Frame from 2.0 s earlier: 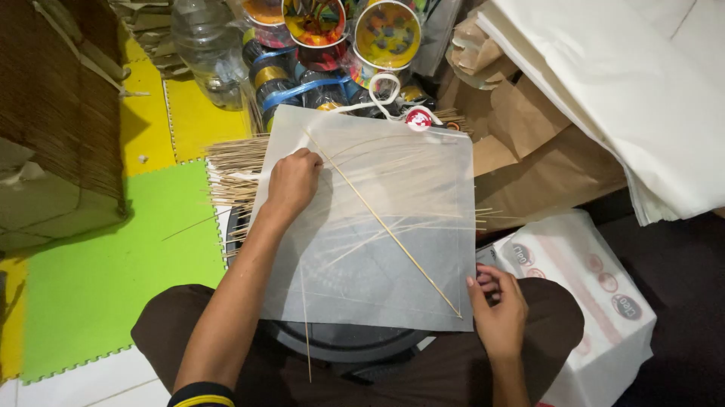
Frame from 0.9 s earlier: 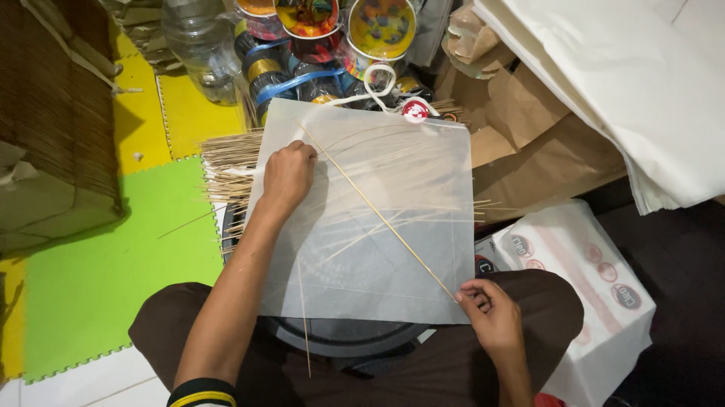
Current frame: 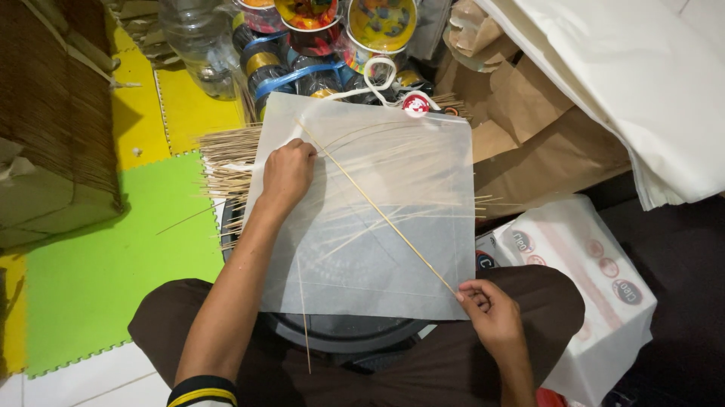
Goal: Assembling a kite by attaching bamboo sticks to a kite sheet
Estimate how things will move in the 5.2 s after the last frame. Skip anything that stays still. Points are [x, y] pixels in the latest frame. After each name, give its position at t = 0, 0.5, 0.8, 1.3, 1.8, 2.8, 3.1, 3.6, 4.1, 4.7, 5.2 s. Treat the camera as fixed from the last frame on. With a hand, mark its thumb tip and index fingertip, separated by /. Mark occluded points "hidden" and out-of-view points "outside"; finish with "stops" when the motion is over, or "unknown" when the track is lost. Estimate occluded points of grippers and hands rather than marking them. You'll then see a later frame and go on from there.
right hand: [459, 296]/[460, 290] [459, 299]/[459, 294] [459, 299]/[464, 297] [458, 302]/[464, 299] [458, 302]/[463, 301] [456, 298]/[461, 298] [456, 299]/[461, 298] [454, 298]/[461, 296] [454, 298]/[460, 296] [453, 298]/[460, 294] [458, 289]/[480, 261]

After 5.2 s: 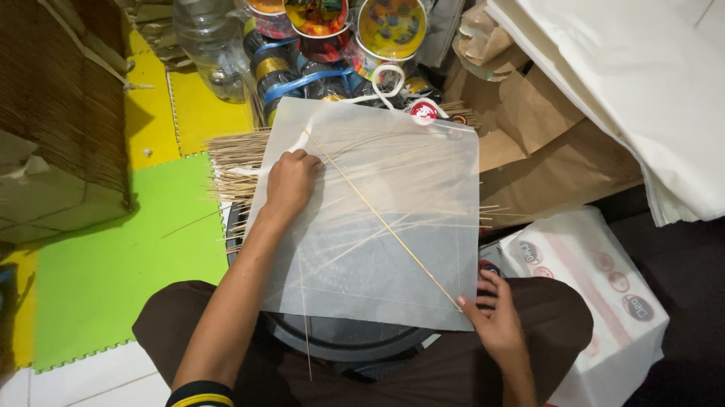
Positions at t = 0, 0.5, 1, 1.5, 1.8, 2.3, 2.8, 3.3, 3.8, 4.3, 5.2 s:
left hand: [319, 165]/[316, 167] [320, 166]/[327, 161] [332, 173]/[327, 167] [330, 181]/[325, 164] [328, 180]/[327, 164] [319, 176]/[328, 165] [321, 178]/[328, 166] [341, 188]/[331, 163] [326, 172]/[312, 148] [321, 156]/[309, 138] [331, 184]/[329, 162]
right hand: [462, 301]/[485, 273] [457, 302]/[480, 272] [456, 302]/[482, 269] [471, 261]/[496, 229] [419, 227]/[418, 212] [344, 209]/[348, 180] [345, 207]/[349, 187] [344, 210]/[349, 189] [346, 216]/[351, 190] stops

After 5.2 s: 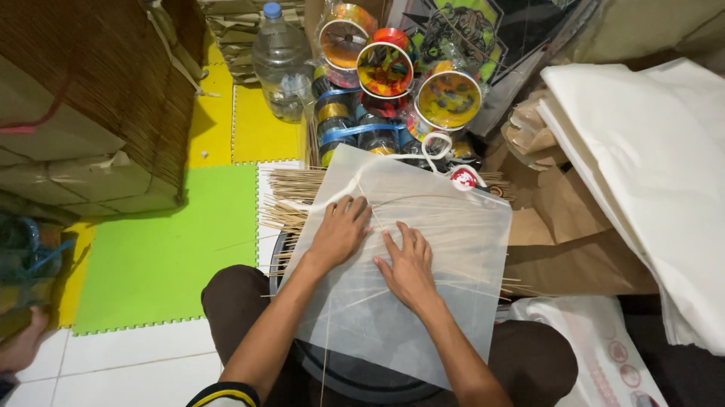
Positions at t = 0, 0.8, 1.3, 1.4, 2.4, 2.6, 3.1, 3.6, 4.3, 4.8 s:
translucent white kite sheet: [402, 265] [402, 264] [400, 264] [400, 265] [399, 267] [399, 267] [398, 268] [396, 267] [389, 265] [387, 264]
left hand: [370, 230]/[371, 209] [370, 228]/[372, 211] [374, 231]/[371, 212] [372, 232]/[371, 212] [337, 202]/[332, 180] [336, 202]/[339, 181] [331, 201]/[333, 177] [322, 200]/[322, 171] [317, 197]/[314, 171] [351, 224]/[358, 211]
right hand: [375, 261]/[385, 236] [374, 262]/[386, 235] [369, 263]/[385, 238] [368, 265]/[384, 237] [355, 238]/[373, 211] [354, 237]/[372, 212] [353, 239]/[372, 213] [352, 238]/[370, 213] [347, 230]/[363, 208] [357, 227]/[367, 204]

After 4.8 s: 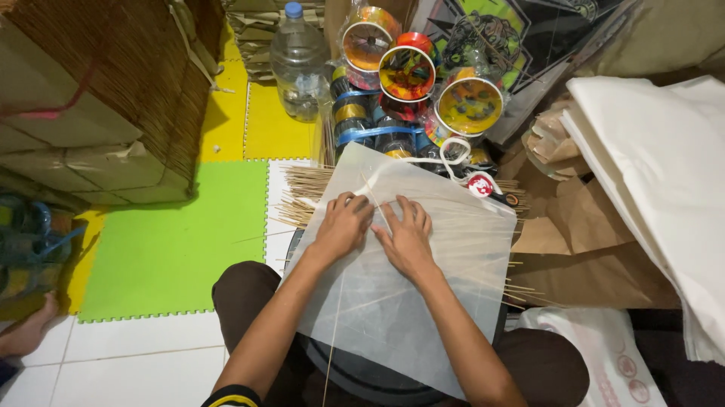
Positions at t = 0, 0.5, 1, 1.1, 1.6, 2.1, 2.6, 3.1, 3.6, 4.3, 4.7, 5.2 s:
left hand: [366, 225]/[374, 212] [370, 221]/[377, 212] [372, 221]/[382, 214] [371, 221]/[382, 214] [369, 222]/[380, 214] [368, 222]/[380, 214] [368, 222]/[381, 214] [369, 222]/[382, 214] [383, 214]/[390, 203] [382, 192]/[405, 186] [430, 238]/[432, 197] [385, 201]/[380, 201]
right hand: [374, 228]/[384, 206] [373, 235]/[382, 219] [393, 227]/[395, 208] [398, 229]/[397, 204] [396, 232]/[390, 209] [402, 228]/[397, 205] [396, 233]/[386, 203] [401, 230]/[389, 202] [434, 207]/[426, 192] [408, 233]/[407, 203] [434, 202]/[426, 178] [402, 234]/[406, 223]

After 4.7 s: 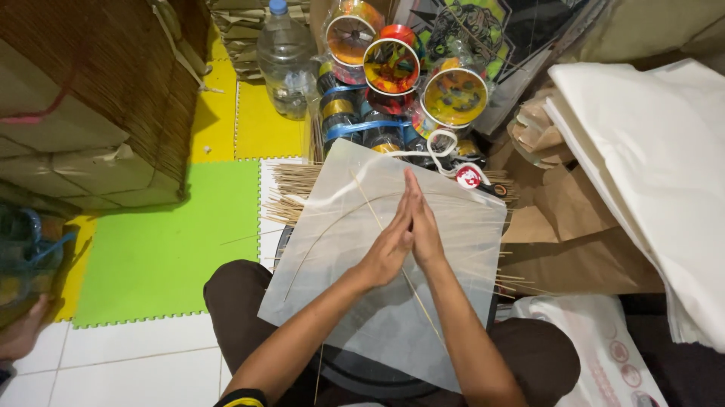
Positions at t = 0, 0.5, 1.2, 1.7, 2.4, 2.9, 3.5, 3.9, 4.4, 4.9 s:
left hand: [414, 231]/[416, 190] [372, 196]/[367, 196] [365, 223]/[364, 223] [358, 225]/[359, 209] [336, 184]/[321, 166] [328, 176]/[321, 162] [346, 202]/[359, 195] [361, 214]/[367, 219] [364, 223]/[370, 217] [366, 228]/[370, 220]
right hand: [419, 195]/[411, 171] [390, 229]/[394, 217] [383, 225]/[382, 220] [381, 223]/[379, 216] [376, 219]/[377, 217] [375, 223]/[373, 220] [379, 225]/[372, 221] [383, 230]/[376, 223] [394, 244]/[400, 246] [397, 257]/[396, 249]

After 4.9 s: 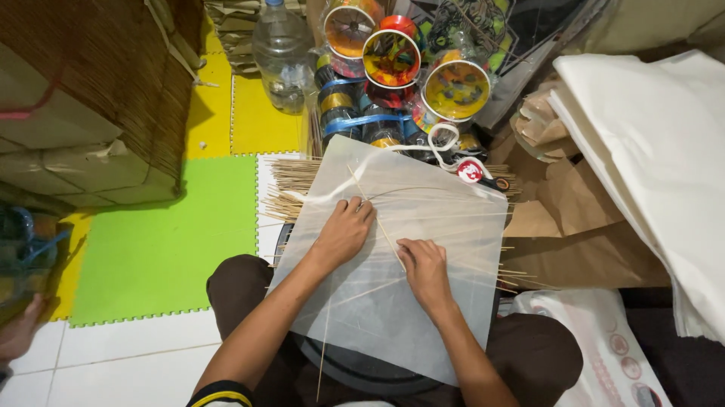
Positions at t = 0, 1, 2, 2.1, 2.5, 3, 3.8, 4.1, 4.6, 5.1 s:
bamboo stick kite frame: [395, 251] [395, 247] [402, 261] [401, 261] [407, 265] [404, 265] stops
left hand: [367, 224]/[370, 215] [394, 263]/[399, 258] [417, 300]/[415, 298] [424, 301]/[415, 299] [423, 308]/[426, 303] [416, 310]/[421, 306] [413, 312]/[421, 307] [418, 318]/[425, 311] [421, 324]/[427, 318] [426, 331]/[433, 326]
right hand: [398, 252]/[397, 245] [405, 271]/[404, 268] [472, 303]/[478, 306] [483, 305]/[483, 311] [492, 323]/[511, 310] [491, 329]/[515, 316] [481, 337]/[506, 322] [481, 337]/[507, 321] [482, 343]/[512, 324] [449, 351]/[441, 341]

